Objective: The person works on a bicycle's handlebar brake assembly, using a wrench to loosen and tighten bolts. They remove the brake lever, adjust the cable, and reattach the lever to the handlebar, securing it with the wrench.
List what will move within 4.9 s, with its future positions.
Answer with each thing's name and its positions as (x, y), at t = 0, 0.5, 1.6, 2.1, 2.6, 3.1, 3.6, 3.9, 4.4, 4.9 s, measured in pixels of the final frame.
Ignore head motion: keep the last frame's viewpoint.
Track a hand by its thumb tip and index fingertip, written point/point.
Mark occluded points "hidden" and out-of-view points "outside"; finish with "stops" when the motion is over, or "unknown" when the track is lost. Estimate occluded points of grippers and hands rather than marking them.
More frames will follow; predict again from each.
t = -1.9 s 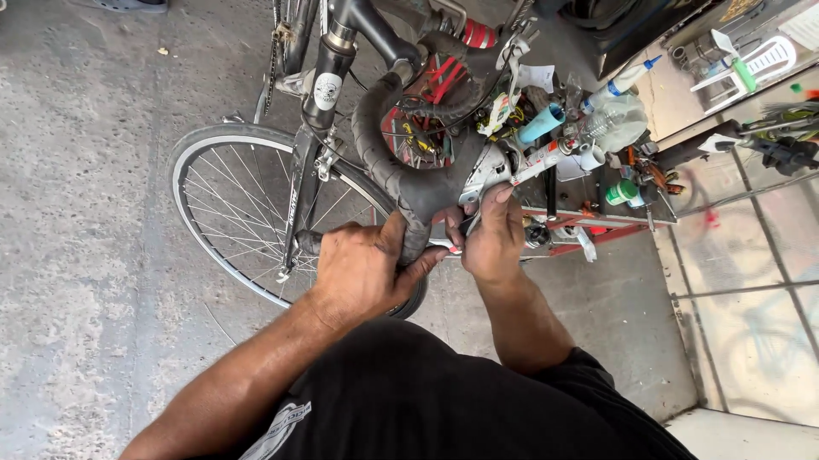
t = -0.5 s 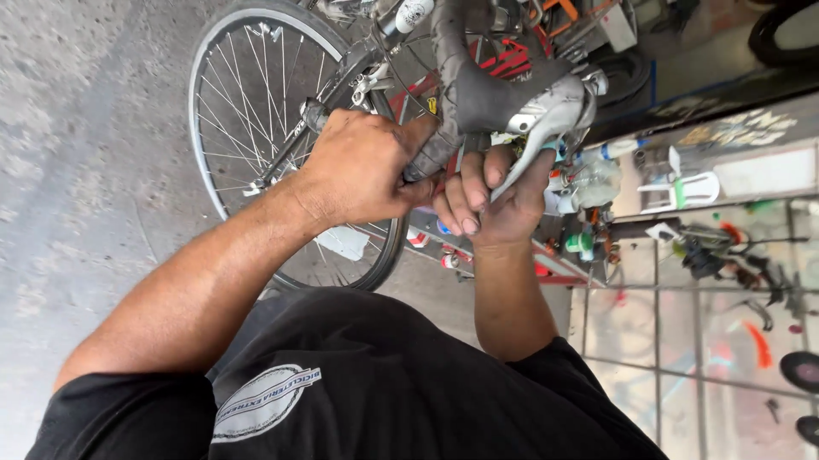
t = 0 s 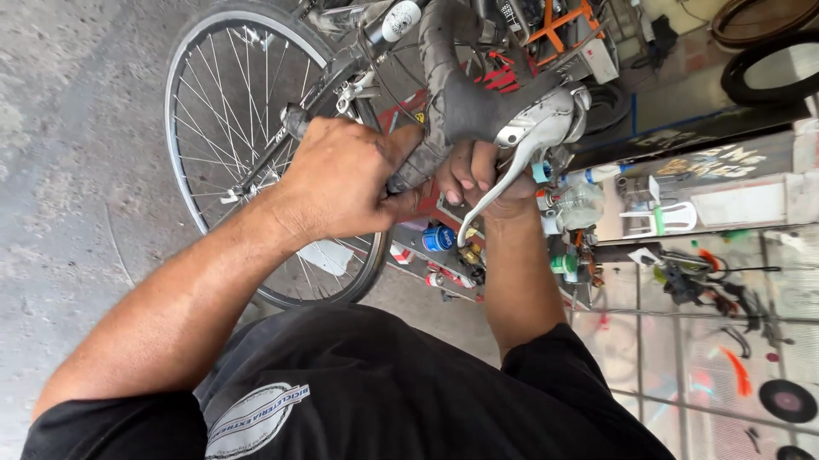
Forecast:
black road bicycle with drop handlebar: (377, 83) (403, 80) (413, 55) (443, 70) (473, 59) (561, 51) (545, 18) outside outside outside
silver brake lever: (537, 134) (534, 147) (537, 170) (520, 157) (545, 154) (515, 150) (559, 152) (548, 155) (556, 163) (533, 189)
left hand: (419, 197)/(398, 166) (423, 224)/(411, 183) (443, 233)/(421, 205) (423, 232)/(388, 202) (454, 227)/(435, 199) (582, 138)/(588, 127) (560, 153)/(560, 139) (553, 147)/(553, 132) (541, 159)/(543, 134) (543, 154)/(540, 132)
right hand: (515, 192)/(484, 190) (458, 206)/(473, 185) (505, 179)/(533, 165) (492, 174)/(515, 154) (535, 175)/(524, 182) (510, 176)/(498, 167) (567, 169)/(543, 153) (567, 166)/(537, 149) (577, 167)/(535, 185) (566, 216)/(524, 182)

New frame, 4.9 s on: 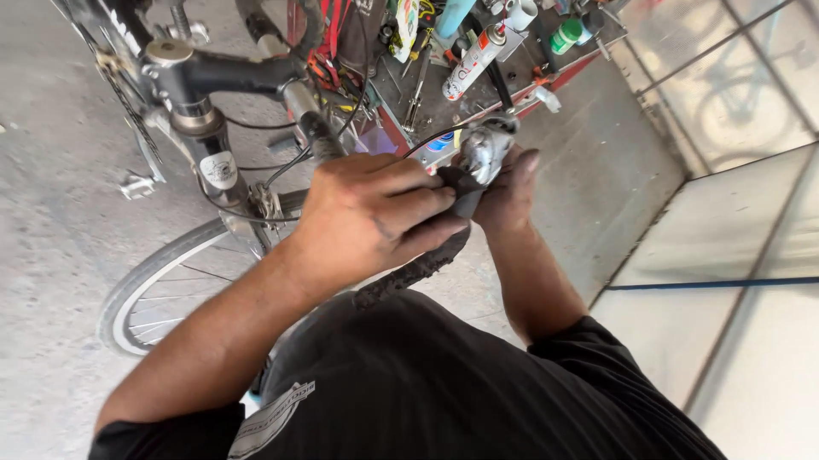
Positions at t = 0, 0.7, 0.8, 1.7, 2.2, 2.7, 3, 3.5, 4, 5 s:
black road bicycle with drop handlebar: (243, 160) (367, 176) (359, 179) (377, 205) (393, 191) (325, 388) (244, 418) (170, 423) (201, 430) (291, 343)
silver brake lever: (484, 151) (475, 199) (463, 197) (460, 237) (418, 289) (315, 349) (243, 380) (186, 383) (195, 405) (160, 401)
left hand: (469, 221)/(448, 201) (491, 238)/(439, 205) (479, 243)/(434, 220) (449, 272)/(431, 252) (425, 329)/(354, 260) (391, 429)/(327, 411) (301, 406)/(286, 401) (250, 392)/(252, 384) (250, 406)/(252, 382) (215, 409)/(229, 362)
right hand: (534, 152)/(470, 147) (498, 213)/(472, 197) (470, 212)/(459, 198) (474, 272)/(429, 189) (452, 285)/(377, 240) (362, 342)/(277, 299) (284, 371)/(206, 316) (191, 409)/(252, 319) (192, 439)/(130, 390) (149, 438)/(107, 396)

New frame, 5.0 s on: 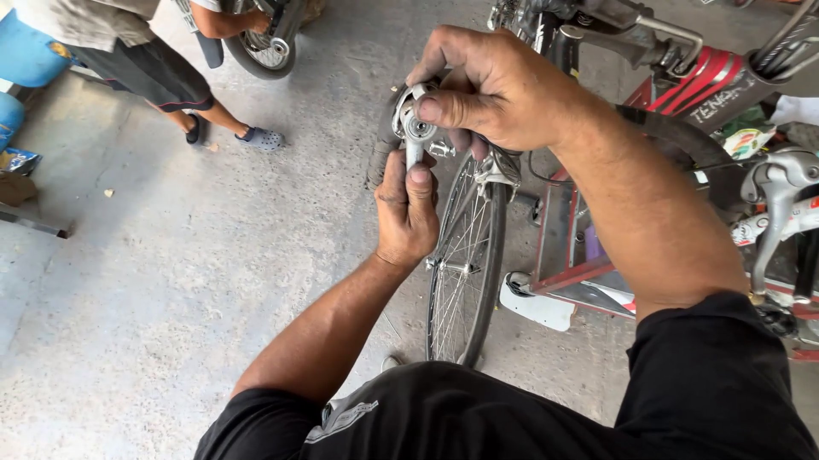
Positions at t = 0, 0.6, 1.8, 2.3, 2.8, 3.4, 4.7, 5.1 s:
black road bicycle with drop handlebar: (480, 166) (477, 162) (401, 159) (392, 173) (385, 178) (384, 173) (398, 168) (397, 163)
silver brake lever: (416, 128) (427, 122) (513, 130) (548, 120) (563, 115) (575, 117) (614, 119) (611, 123)
left hand: (418, 168)/(433, 172) (419, 172)/(434, 178) (447, 199)/(448, 202) (457, 202)/(454, 198) (459, 202)/(453, 203) (462, 203)/(454, 203) (466, 205)/(464, 201) (462, 208)/(463, 201)
right hand: (419, 109)/(419, 89) (426, 112)/(423, 89) (463, 148)/(450, 124) (466, 140)/(466, 139) (468, 132)/(469, 132) (479, 144)/(479, 125) (497, 131)/(496, 106) (493, 137)/(491, 108)

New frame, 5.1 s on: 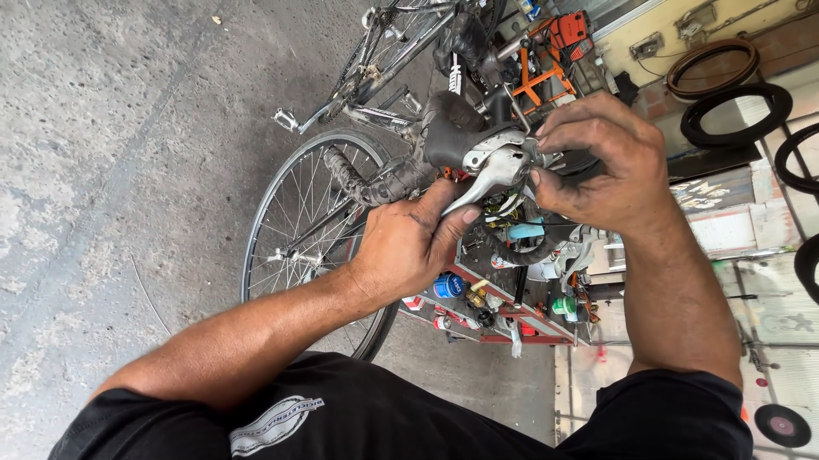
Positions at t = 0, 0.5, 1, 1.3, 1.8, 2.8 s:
black road bicycle with drop handlebar: (397, 147) (425, 144) (483, 167) (475, 169) (468, 169) (438, 167)
silver brake lever: (496, 167) (455, 161) (382, 132) (370, 133) (363, 118) (497, 184)
left hand: (470, 214)/(453, 206) (461, 210)/(432, 215) (457, 180)/(439, 179) (446, 178)/(422, 193) (434, 175)/(407, 191) (386, 296)/(391, 274)
right hand: (529, 165)/(545, 144) (522, 164)/(536, 138) (509, 135)/(519, 112) (498, 138)/(511, 110) (503, 132)/(514, 105) (383, 401)/(360, 360)

